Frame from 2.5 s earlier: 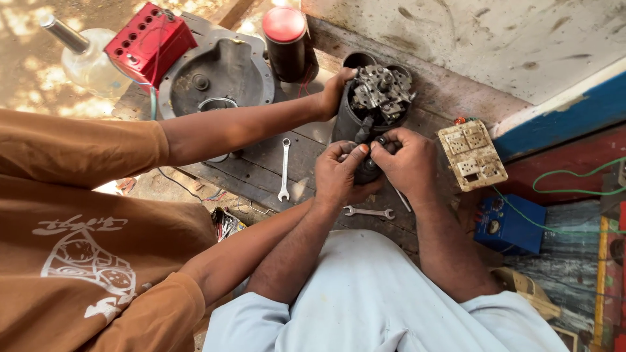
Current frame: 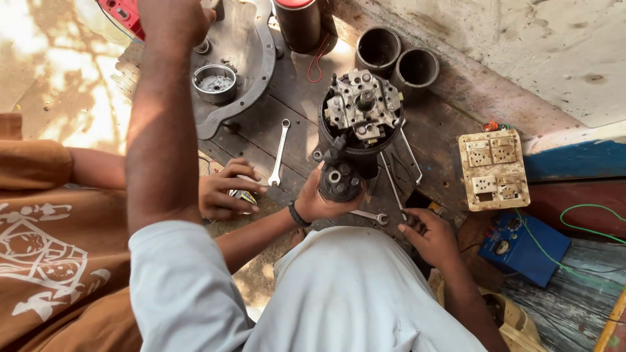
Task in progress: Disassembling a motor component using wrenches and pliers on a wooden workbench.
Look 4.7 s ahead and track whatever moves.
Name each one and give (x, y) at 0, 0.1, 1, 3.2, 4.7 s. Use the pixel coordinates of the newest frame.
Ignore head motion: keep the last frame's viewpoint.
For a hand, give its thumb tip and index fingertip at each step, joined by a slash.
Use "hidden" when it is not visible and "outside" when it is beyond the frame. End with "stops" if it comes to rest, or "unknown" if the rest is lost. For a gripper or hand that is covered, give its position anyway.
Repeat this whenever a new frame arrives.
black starter motor: (358, 132) (358, 132) (358, 132) (358, 132) (316, 114)
long L-shaped socket wrench: (393, 184) (354, 192) stops
wooden tool drawer: hidden hidden (199, 213) (157, 201) (197, 240)
right hand: (400, 228)/(404, 211) (399, 227)/(403, 209) (391, 234)/(397, 215) (378, 234)/(386, 215) (369, 202)/(383, 187)

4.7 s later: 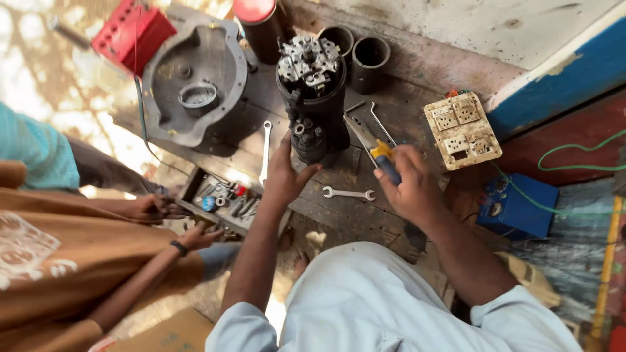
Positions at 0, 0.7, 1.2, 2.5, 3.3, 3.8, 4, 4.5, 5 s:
yellow and blue needle-nose pliers: (377, 149) (375, 118) (368, 111) (367, 111) (370, 106) (365, 120) (364, 119) (361, 113) (361, 113)
black starter motor: (313, 98) (316, 94) (322, 86) (319, 82) (320, 85) (315, 90) (319, 93) (321, 94) (323, 97)
left hand: (319, 166)/(289, 129) (322, 158)/(295, 126) (331, 87)/(298, 25) (332, 87)/(325, 43) (329, 88)/(325, 53) (321, 73)/(316, 46) (335, 79)/(330, 41) (327, 75)/(327, 54) (334, 80)/(330, 53)
right hand: (379, 172)/(390, 156) (388, 151)/(397, 136) (373, 149)/(393, 136) (368, 146)/(391, 141) (376, 142)/(397, 133) (367, 158)/(385, 145) (363, 154)/(384, 144) (362, 153)/(386, 143) (379, 145)/(391, 141)

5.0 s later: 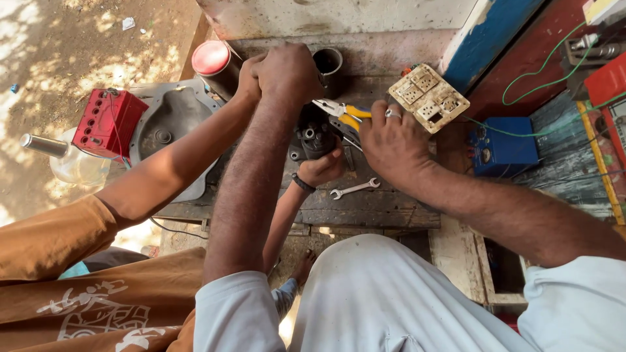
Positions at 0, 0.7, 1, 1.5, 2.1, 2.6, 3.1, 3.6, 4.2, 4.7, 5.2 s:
yellow and blue needle-nose pliers: (347, 112) (365, 110) (359, 110) (351, 113) (361, 111) (366, 108) (359, 109) (361, 112) (356, 120) (397, 152) (374, 211)
black starter motor: (309, 115) (310, 100) (310, 103) (305, 105) (309, 106) (312, 104) (308, 106) (309, 104) (311, 105) (319, 106) (311, 121)
left hand: (313, 96)/(301, 76) (317, 99)/(296, 57) (322, 101)/(305, 70) (317, 102)/(305, 72) (318, 104)/(303, 72) (321, 104)/(304, 74) (318, 108)/(304, 75) (321, 104)/(306, 75) (323, 107)/(307, 75) (331, 131)/(307, 91) (276, 180)/(275, 180)
right hand: (374, 133)/(382, 126) (378, 141)/(388, 120) (374, 141)/(385, 120) (361, 149)/(378, 134) (372, 147)/(387, 131) (381, 139)/(389, 117) (375, 138)/(383, 119) (374, 143)/(388, 129) (369, 144)/(384, 150) (408, 175)/(414, 179) (391, 229)/(379, 221)

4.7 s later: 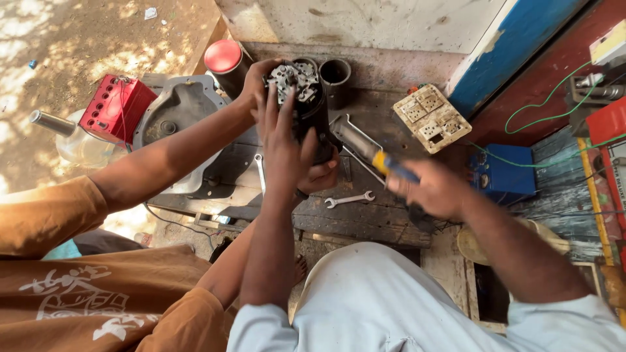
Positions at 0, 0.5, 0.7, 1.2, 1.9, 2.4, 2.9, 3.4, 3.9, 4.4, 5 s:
yellow and blue needle-nose pliers: (379, 159) (353, 215) (378, 216) (422, 207) (400, 173) (341, 165) (335, 161) (336, 161) (335, 160) (338, 158) (340, 152)
black starter motor: (305, 108) (296, 122) (296, 122) (296, 122) (296, 122) (296, 122) (296, 129) (297, 129) (300, 128) (307, 119) (307, 116)
left hand: (316, 133)/(294, 92) (261, 177)/(261, 176) (245, 136)/(252, 129) (279, 80)/(292, 85) (275, 78)/(282, 83) (306, 187)/(269, 148) (331, 180)/(267, 150) (335, 179)/(270, 148) (339, 175)/(274, 146) (312, 146)/(278, 103) (324, 141)/(303, 95)
right hand: (387, 182)/(394, 187) (367, 235)/(358, 225) (394, 236)/(378, 226) (432, 222)/(427, 223) (409, 191)/(395, 184) (369, 171)/(345, 184) (361, 168)/(347, 185) (365, 166)/(343, 185) (360, 165)/(352, 182) (363, 166)/(349, 181) (366, 160)/(355, 177)

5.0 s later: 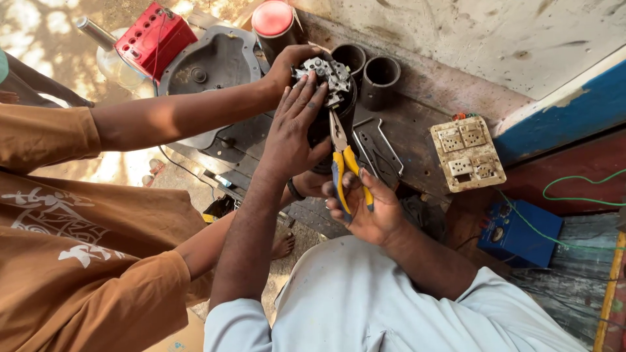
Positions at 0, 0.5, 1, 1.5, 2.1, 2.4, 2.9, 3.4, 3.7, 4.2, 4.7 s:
yellow and blue needle-nose pliers: (343, 155) (374, 140) (368, 130) (375, 140) (373, 132) (377, 133) (379, 98) (378, 89) (377, 92) (372, 106) (389, 132)
black starter motor: (323, 106) (317, 101) (315, 98) (318, 97) (319, 98) (320, 95) (325, 102) (330, 97) (331, 99) (333, 102) (330, 90)
left hand: (331, 138)/(325, 83) (328, 123)/(305, 68) (328, 118)/(305, 64) (331, 115)/(310, 62) (332, 115)/(311, 64) (327, 111)/(293, 59) (319, 92)/(344, 36) (315, 90)/(345, 44) (315, 93)/(343, 44) (312, 96)/(344, 47) (314, 118)/(313, 45)
right hand: (366, 173)/(349, 186) (370, 168)/(380, 148) (372, 162)/(386, 145) (372, 169)/(386, 154) (375, 164)/(389, 147) (382, 159)/(388, 153) (395, 117)/(399, 122) (399, 98)/(394, 108) (398, 102)/(395, 112) (393, 117)/(386, 130) (400, 155)/(384, 150)

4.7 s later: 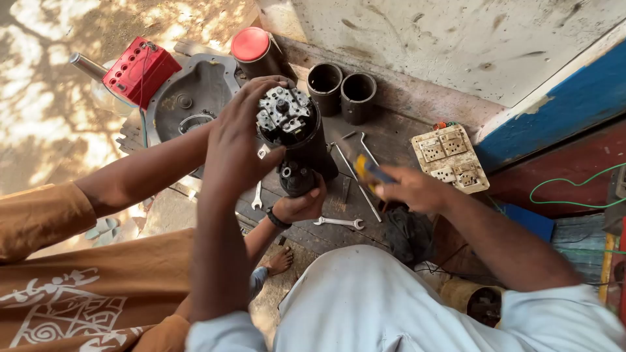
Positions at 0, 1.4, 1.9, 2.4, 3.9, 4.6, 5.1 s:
yellow and blue needle-nose pliers: (364, 167) (345, 189) (344, 136) (305, 95) (305, 117) (387, 132) (390, 211)
black starter motor: (295, 137) (281, 148) (277, 154) (274, 157) (268, 103) (249, 150) (293, 155)
left hand: (283, 164)/(273, 97) (261, 179)/(249, 135) (254, 188)/(212, 176) (249, 192)/(227, 169) (206, 97)/(236, 75) (221, 175)/(188, 146) (258, 173)/(234, 148)
right hand: (375, 192)/(362, 184) (362, 220)/(350, 194) (350, 168)/(343, 155) (315, 114)/(303, 109) (312, 148)/(299, 122) (387, 167)/(368, 149) (395, 238)/(385, 224)

